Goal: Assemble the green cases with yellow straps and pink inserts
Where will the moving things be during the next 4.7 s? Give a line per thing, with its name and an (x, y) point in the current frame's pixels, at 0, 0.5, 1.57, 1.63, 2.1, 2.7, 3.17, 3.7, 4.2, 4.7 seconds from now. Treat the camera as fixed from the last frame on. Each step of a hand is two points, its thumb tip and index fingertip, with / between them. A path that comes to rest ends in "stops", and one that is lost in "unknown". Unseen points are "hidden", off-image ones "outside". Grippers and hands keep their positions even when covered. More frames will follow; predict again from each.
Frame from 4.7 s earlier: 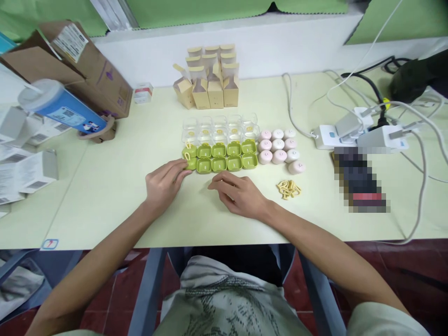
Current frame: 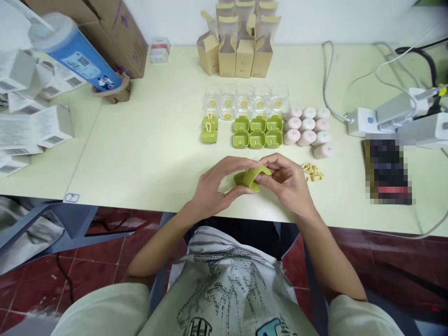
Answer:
green case shell: (256, 177) (254, 187) (226, 106) (228, 111) (224, 121) stops
yellow loop strap: (249, 176) (247, 177) (230, 108) (229, 104) (224, 116) hidden hidden (226, 116) stops
left hand: (255, 189)/(256, 164) (252, 170)/(242, 180) (200, 97)/(200, 98) (205, 116)/(204, 106) (212, 145)/(211, 122) (213, 142)/(212, 121) (214, 142)/(210, 116) (213, 141)/(212, 119) (240, 194)/(251, 175) (245, 186)/(253, 155)
right hand: (252, 181)/(259, 168) (244, 190)/(251, 177) (229, 111)/(220, 93) (231, 116)/(221, 104) (228, 127)/(220, 119) (233, 123)/(222, 116) (233, 117)/(221, 112) (277, 66)/(277, 65) (306, 171)/(300, 167) (254, 179)/(250, 176)

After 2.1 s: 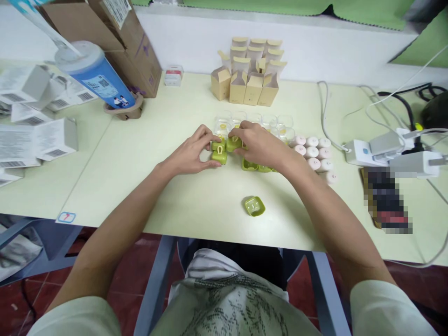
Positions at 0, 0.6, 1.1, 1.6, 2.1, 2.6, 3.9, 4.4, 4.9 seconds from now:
green case shell: (254, 206) (254, 206) (254, 206) (254, 206) (258, 209) (254, 195) (255, 201) (254, 203) (257, 207)
left hand: (223, 167)/(221, 144) (224, 164)/(222, 143) (224, 164)/(221, 138) (224, 163)/(222, 141) (252, 218)/(262, 199) (256, 210)/(265, 180) (251, 219)/(257, 196) (252, 221)/(256, 197) (253, 223)/(260, 200)
right hand: (237, 150)/(229, 142) (243, 146)/(232, 139) (243, 141)/(232, 136) (294, 108)/(293, 105) (312, 194)/(305, 190) (268, 206)/(266, 203) (259, 215)/(252, 216) (255, 211)/(251, 213) (261, 204)/(261, 204)

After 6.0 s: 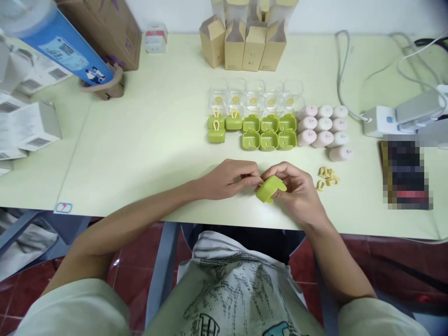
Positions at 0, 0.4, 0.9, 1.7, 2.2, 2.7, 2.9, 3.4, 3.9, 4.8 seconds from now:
green case shell: (270, 189) (262, 190) (241, 130) (232, 137) stops
green case shell: (251, 141) (251, 141) (251, 141) (251, 141) (251, 141) (250, 142) (250, 142) (250, 142) (240, 190) (227, 186)
green case shell: (251, 124) (251, 124) hidden hidden hidden hidden hidden (250, 125) (242, 171) (231, 167)
green case shell: (269, 141) (269, 141) (269, 141) (269, 141) (269, 141) (269, 141) (269, 141) (269, 141) (269, 141) (247, 186)
green case shell: (270, 124) (270, 124) (270, 124) (270, 124) (270, 124) (270, 124) (270, 124) (270, 124) (270, 124) (246, 166)
yellow loop strap: (260, 183) (251, 184) (236, 116) (232, 128) stops
left hand: (266, 182)/(250, 188) (259, 178)/(247, 183) (221, 135)/(216, 137) (215, 146)/(212, 137) (216, 146)/(212, 133) (215, 141)/(208, 122) (214, 140)/(207, 122) (211, 137)/(209, 121) (208, 140)/(212, 134) (238, 179)/(232, 176)
right hand: (260, 195)/(266, 179) (267, 195)/(264, 181) (237, 147)/(240, 131) (233, 144)/(233, 139) (236, 142)/(233, 126) (235, 141)/(230, 121) (236, 140)/(231, 119) (257, 129)/(248, 122) (254, 163)/(246, 158) (248, 175)/(244, 176)

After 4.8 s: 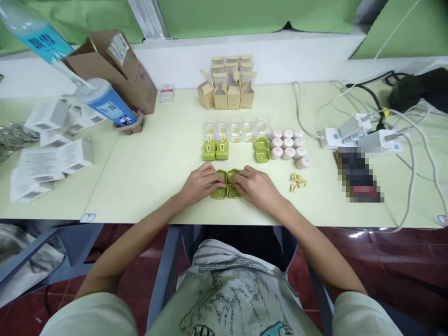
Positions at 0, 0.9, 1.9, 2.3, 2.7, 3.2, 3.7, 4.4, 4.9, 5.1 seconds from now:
green case shell: (219, 192) (201, 190) (208, 179) (203, 179) (244, 188) (246, 195) (245, 201) (255, 200) (250, 197) (251, 200)
green case shell: (234, 191) (259, 187) (251, 178) stops
yellow loop strap: hidden hidden hidden (294, 180) (258, 189) (251, 192) hidden hidden (243, 188) (244, 192)
left hand: (226, 185)/(223, 184) (207, 195)/(205, 196) (214, 186)/(208, 175) (208, 187)/(210, 169) (244, 194)/(248, 178) (250, 207)/(259, 185) (252, 216)/(262, 191) (261, 212)/(270, 192) (252, 184)/(242, 192) (250, 184)/(240, 192)
right hand: (235, 183)/(233, 184) (260, 191)/(259, 186) (271, 187)/(268, 178) (294, 188)/(291, 188) (267, 192)/(258, 191) (255, 202)/(248, 202) (251, 205)/(245, 207) (249, 198)/(255, 187) (246, 198)/(250, 190) (248, 199)/(250, 191)

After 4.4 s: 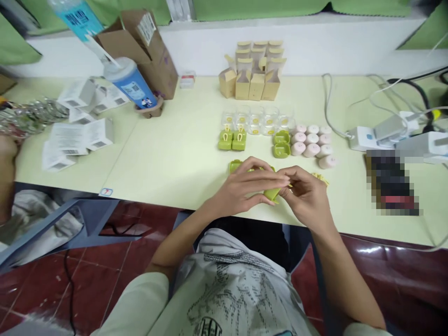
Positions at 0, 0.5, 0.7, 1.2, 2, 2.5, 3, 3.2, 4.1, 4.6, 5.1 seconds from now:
green case shell: (272, 191) (266, 187) (267, 191) (260, 156) (250, 136) stops
green case shell: (235, 166) (235, 166) (235, 166) (235, 166) (235, 166) (235, 166) (235, 166) (233, 168) (259, 179) (259, 184) (262, 183)
yellow loop strap: hidden (261, 177) (261, 181) (260, 149) (251, 130) stops
yellow loop strap: hidden hidden hidden hidden hidden hidden (310, 177) (305, 175) (263, 179) (262, 180) hidden
left hand: (277, 205)/(290, 184) (271, 174)/(256, 183) (268, 174)/(254, 182) (246, 146)/(239, 149) (228, 148)/(219, 129) (226, 145)/(220, 132) (223, 141)/(219, 138) (238, 179)/(241, 161) (260, 188)/(271, 165) (262, 193)/(274, 167) (265, 193)/(274, 167)
right hand: (265, 189)/(271, 179) (262, 189)/(266, 181) (263, 190)/(265, 183) (257, 164)/(260, 153) (251, 143)/(253, 137) (259, 142)/(254, 136) (313, 183)/(313, 182) (314, 180)/(309, 182) (270, 188)/(262, 186) (269, 191)/(261, 191) (270, 193)/(261, 191)

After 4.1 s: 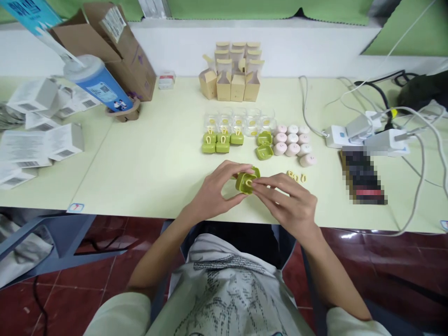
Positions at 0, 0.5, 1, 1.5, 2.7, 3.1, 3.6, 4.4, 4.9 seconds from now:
green case shell: (245, 183) (246, 188) (249, 187) (247, 192) (249, 193) (249, 192) (247, 195) (249, 185) (251, 194)
left hand: (247, 192)/(256, 169) (250, 197)/(259, 171) (253, 197)/(259, 171) (252, 200)/(258, 173) (254, 203)/(253, 177) (254, 205)/(255, 179) (251, 205)/(250, 176) (251, 197)/(241, 168) (253, 203)/(249, 177)
right hand: (257, 192)/(248, 191) (256, 195)/(248, 196) (257, 197)/(247, 196) (257, 202)/(246, 201) (255, 200)/(249, 201) (257, 200)/(249, 199) (257, 202)/(249, 200) (260, 190)/(259, 185) (250, 196)/(254, 182)

